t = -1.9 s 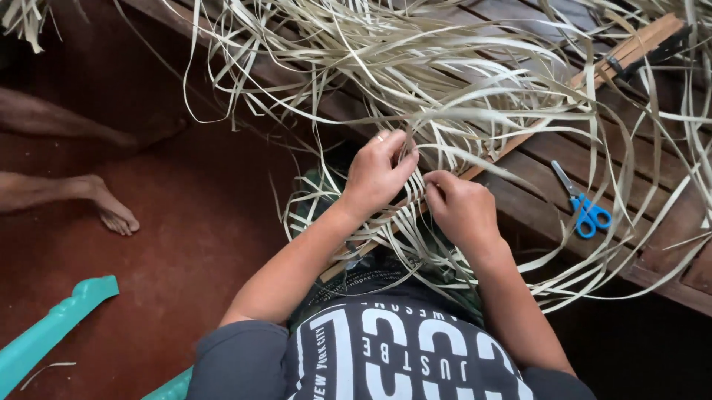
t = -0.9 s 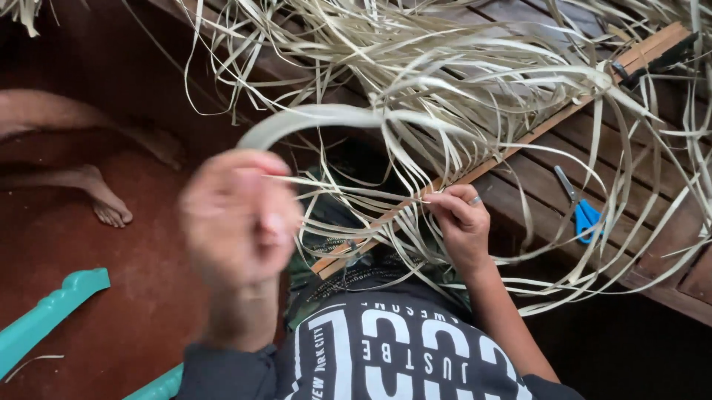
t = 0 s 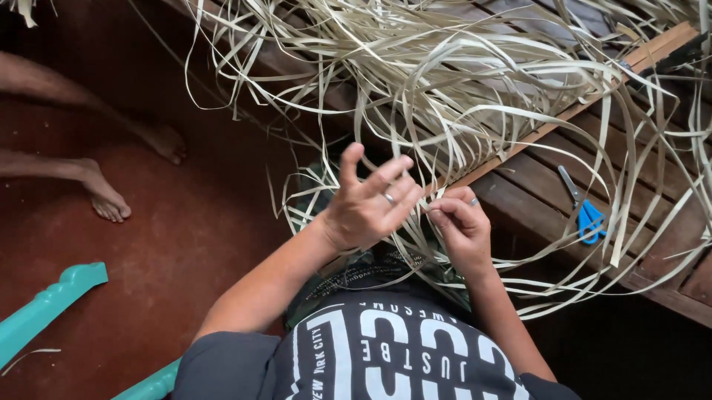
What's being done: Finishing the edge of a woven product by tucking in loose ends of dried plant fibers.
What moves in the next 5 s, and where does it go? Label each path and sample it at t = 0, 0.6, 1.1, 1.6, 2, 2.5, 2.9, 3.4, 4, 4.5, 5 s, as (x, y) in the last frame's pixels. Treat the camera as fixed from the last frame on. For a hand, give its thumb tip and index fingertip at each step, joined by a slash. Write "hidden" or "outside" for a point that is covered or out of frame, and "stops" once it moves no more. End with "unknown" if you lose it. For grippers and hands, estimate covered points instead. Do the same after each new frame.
left hand: (413, 189)/(417, 190) (342, 201)/(352, 166) (417, 209)/(422, 194) (228, 155)/(228, 130) (369, 197)/(376, 193) (424, 200)/(405, 198) (408, 205)/(400, 206) (411, 206)/(401, 213) (411, 210)/(403, 216) (412, 216)/(401, 222) (400, 212)/(401, 224)
right hand: (431, 209)/(429, 203) (420, 203)/(418, 199) (435, 169)/(446, 173) (444, 195)/(448, 190) (426, 232)/(423, 229) (432, 197)/(443, 153) (436, 175)/(448, 156) (447, 196)/(447, 198) (440, 191)/(441, 182) (426, 199)/(420, 187) (416, 210)/(420, 204)

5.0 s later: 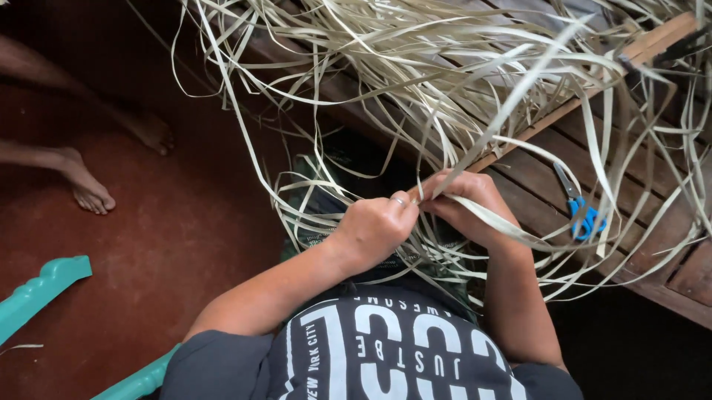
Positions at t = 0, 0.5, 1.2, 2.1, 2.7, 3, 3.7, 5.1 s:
wooden slat clamp with dried fiber strips: (506, 148) (503, 151) (489, 155) (496, 152) (512, 142) (513, 140) (505, 145) (505, 147)
left hand: (400, 208)/(400, 221) (417, 213)/(406, 215) (429, 206)/(428, 212) (432, 212)/(428, 216) (430, 201)/(428, 204) (426, 198)/(422, 202) (433, 196)/(430, 199) (437, 193)/(436, 192)
right hand: (416, 207)/(421, 201) (456, 200)/(440, 207) (454, 203)/(452, 217) (453, 199)/(455, 203) (436, 192)/(434, 179) (434, 184)/(442, 177) (440, 229)/(445, 220) (446, 187)/(457, 185)

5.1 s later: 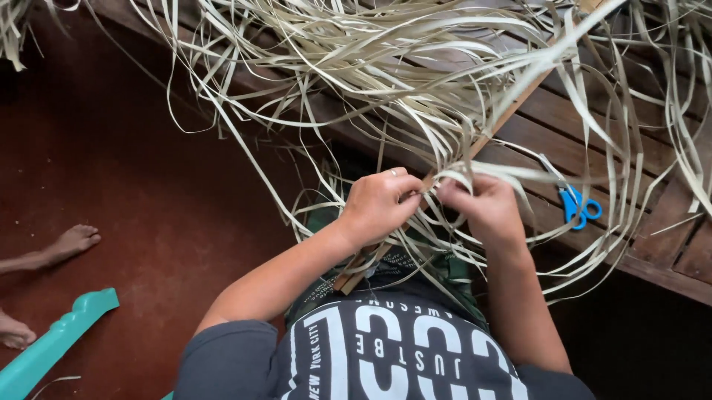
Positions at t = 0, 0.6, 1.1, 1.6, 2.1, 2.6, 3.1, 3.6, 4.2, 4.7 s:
left hand: (419, 195)/(419, 194) (420, 189)/(416, 189) (424, 188)/(415, 187) (429, 189)/(420, 192) (427, 184)/(419, 186) (435, 182)/(425, 181) (431, 185)/(423, 187) (436, 181)/(424, 176) (438, 182)/(433, 179) (433, 182)/(426, 178)
right hand: (425, 188)/(436, 185) (431, 215)/(433, 212) (457, 195)/(463, 184) (438, 207)/(443, 199) (436, 211)/(436, 206) (444, 202)/(456, 187) (444, 201)/(449, 189) (441, 200)/(444, 196) (444, 180)/(449, 163) (456, 194)/(464, 181)

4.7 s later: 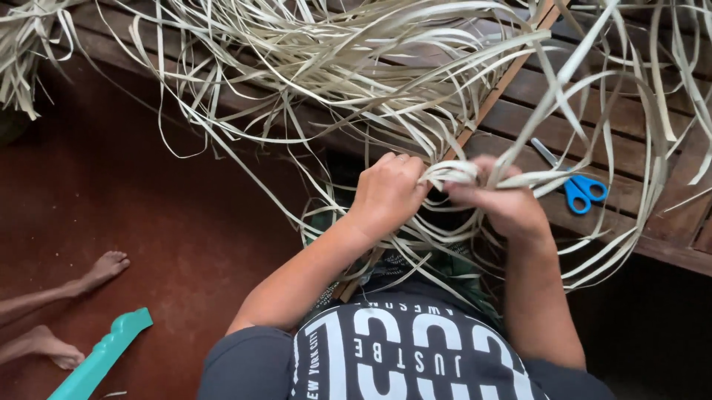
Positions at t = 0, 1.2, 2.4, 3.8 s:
left hand: (421, 181)/(414, 178) (431, 172)/(424, 165) (392, 208)/(393, 207) (419, 207)/(403, 188)
right hand: (442, 191)/(449, 178) (435, 206)/(448, 200) (420, 190)/(414, 141) (431, 172)/(431, 167)

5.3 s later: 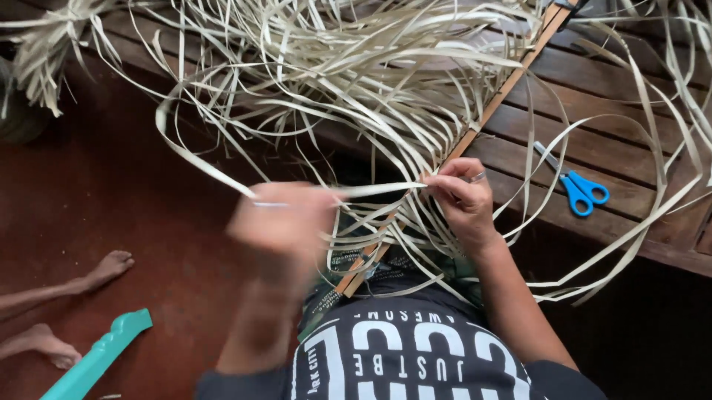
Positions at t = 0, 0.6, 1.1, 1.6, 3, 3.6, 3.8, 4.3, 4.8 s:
wooden slat clamp with dried fiber strips: (462, 144) (462, 140) (465, 137) (465, 138) (462, 141) (463, 138) (465, 139) (465, 140) (439, 144)
left hand: (325, 184)/(314, 209) (387, 159)/(377, 167) (400, 189)/(403, 184) (405, 194)/(394, 195) (401, 195)/(399, 203) (400, 192)/(394, 201) (405, 196)/(393, 204) (404, 196)/(400, 201) (402, 190)/(398, 198)
right hand: (426, 186)/(426, 179) (426, 181)/(426, 182) (420, 188)/(423, 186) (441, 169)/(443, 161) (439, 173)/(443, 162) (469, 169)/(465, 157) (503, 169)/(526, 136) (525, 160)/(524, 136) (460, 122)/(463, 100)

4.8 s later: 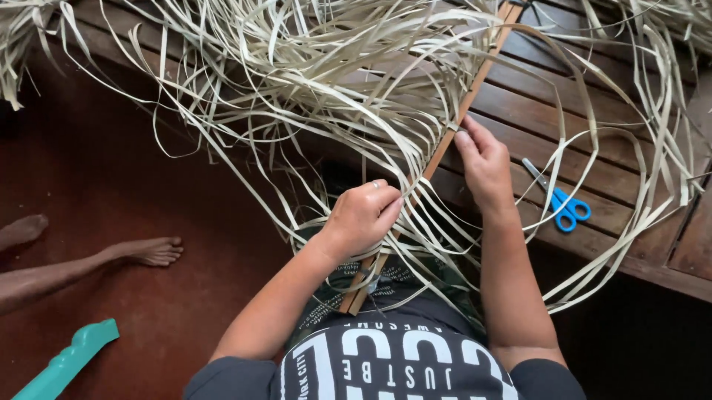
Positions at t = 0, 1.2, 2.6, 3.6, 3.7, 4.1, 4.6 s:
wooden slat clamp with dried fiber strips: (436, 156) (432, 146) (430, 145) (432, 139) (433, 138) (428, 144) (428, 148)
left hand: (400, 200)/(394, 209) (393, 197)/(390, 206) (391, 197)/(390, 205) (389, 195)/(388, 205) (389, 195)/(389, 204) (385, 195)/(385, 205) (385, 198)/(378, 207)
right hand: (457, 134)/(459, 112) (485, 165)/(469, 150) (491, 127)/(482, 100) (527, 71)/(502, 54) (525, 73)/(502, 54) (508, 100)/(496, 80) (417, 184)/(414, 198)

